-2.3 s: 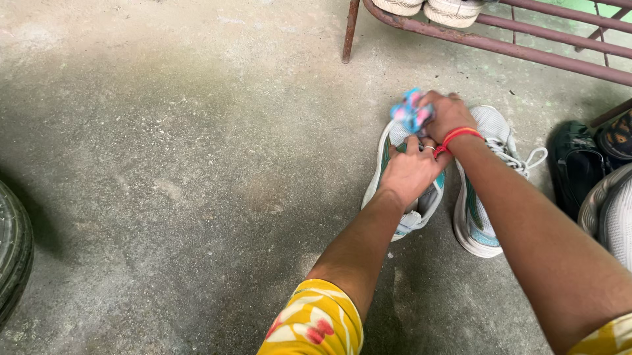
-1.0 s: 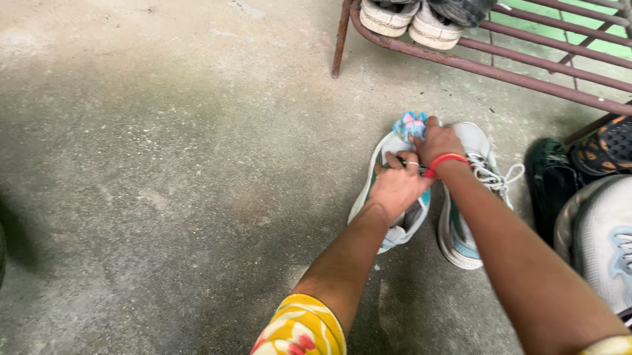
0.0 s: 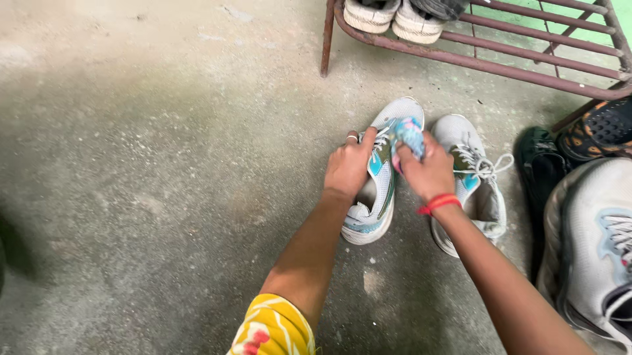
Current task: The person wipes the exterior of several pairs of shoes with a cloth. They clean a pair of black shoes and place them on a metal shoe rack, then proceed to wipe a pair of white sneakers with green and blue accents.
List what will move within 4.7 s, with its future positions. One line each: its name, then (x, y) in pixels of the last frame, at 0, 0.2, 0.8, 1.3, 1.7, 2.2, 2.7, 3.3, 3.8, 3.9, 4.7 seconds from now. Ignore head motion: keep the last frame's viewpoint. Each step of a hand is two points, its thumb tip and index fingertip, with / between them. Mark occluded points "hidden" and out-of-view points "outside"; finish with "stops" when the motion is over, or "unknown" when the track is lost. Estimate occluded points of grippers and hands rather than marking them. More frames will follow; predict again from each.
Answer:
blue and pink cloth: (407, 137) (393, 149) (391, 153) (394, 129) (361, 173) (363, 174) (365, 174) (386, 141) (426, 109) (419, 129) (439, 142)
white sneaker with green and blue accents: (381, 171) (381, 168) (380, 168) (372, 168) (375, 161) (377, 159) (377, 160) (387, 169) (393, 165) (393, 175) (406, 183)
left hand: (367, 151)/(371, 132) (362, 150)/(370, 128) (356, 146)/(365, 129) (346, 147)/(354, 130) (343, 146)/(349, 129) (349, 145)/(349, 127) (348, 144)/(348, 130) (357, 151)/(368, 125) (383, 126)/(385, 117) (406, 136)/(388, 130) (425, 195)/(405, 141)
right hand: (401, 145)/(407, 142) (385, 161)/(398, 153) (384, 160)/(395, 150) (387, 137)/(397, 110) (357, 181)/(355, 159) (362, 183)/(361, 166) (360, 176)/(359, 164) (383, 144)/(390, 129) (417, 114)/(428, 112) (412, 135)/(426, 122) (432, 148)/(441, 130)

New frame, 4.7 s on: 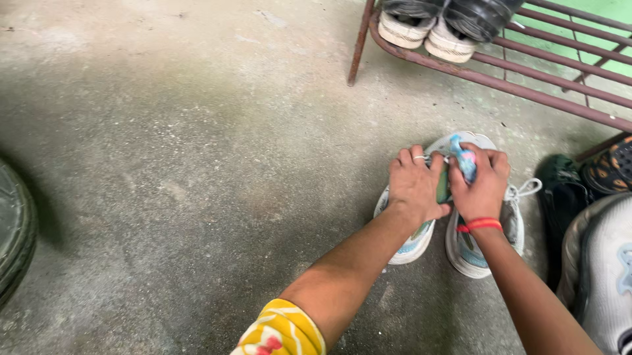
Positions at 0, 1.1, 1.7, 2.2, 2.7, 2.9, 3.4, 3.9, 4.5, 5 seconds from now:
blue and pink cloth: (464, 160) (459, 130) (452, 127) (441, 134) (441, 138) (448, 126) (439, 136) (443, 140) (445, 141) (453, 139)
white sneaker with green and blue accents: (427, 197) (418, 197) (411, 195) (407, 197) (415, 198) stops
left hand: (444, 211)/(430, 155) (445, 199)/(423, 148) (438, 205)/(416, 153) (437, 204)/(416, 153) (440, 205)/(424, 149) (442, 204)/(425, 154) (442, 207)/(425, 159) (443, 207)/(430, 151) (449, 209)/(431, 153) (450, 207)/(425, 156)
right hand: (456, 166)/(467, 148) (452, 140)/(461, 126) (447, 136)/(457, 123) (437, 141)/(445, 135) (433, 145)/(443, 137) (438, 133)/(447, 127) (433, 144)/(441, 134) (435, 150)/(441, 140) (438, 153)/(444, 145) (445, 144)/(461, 143)

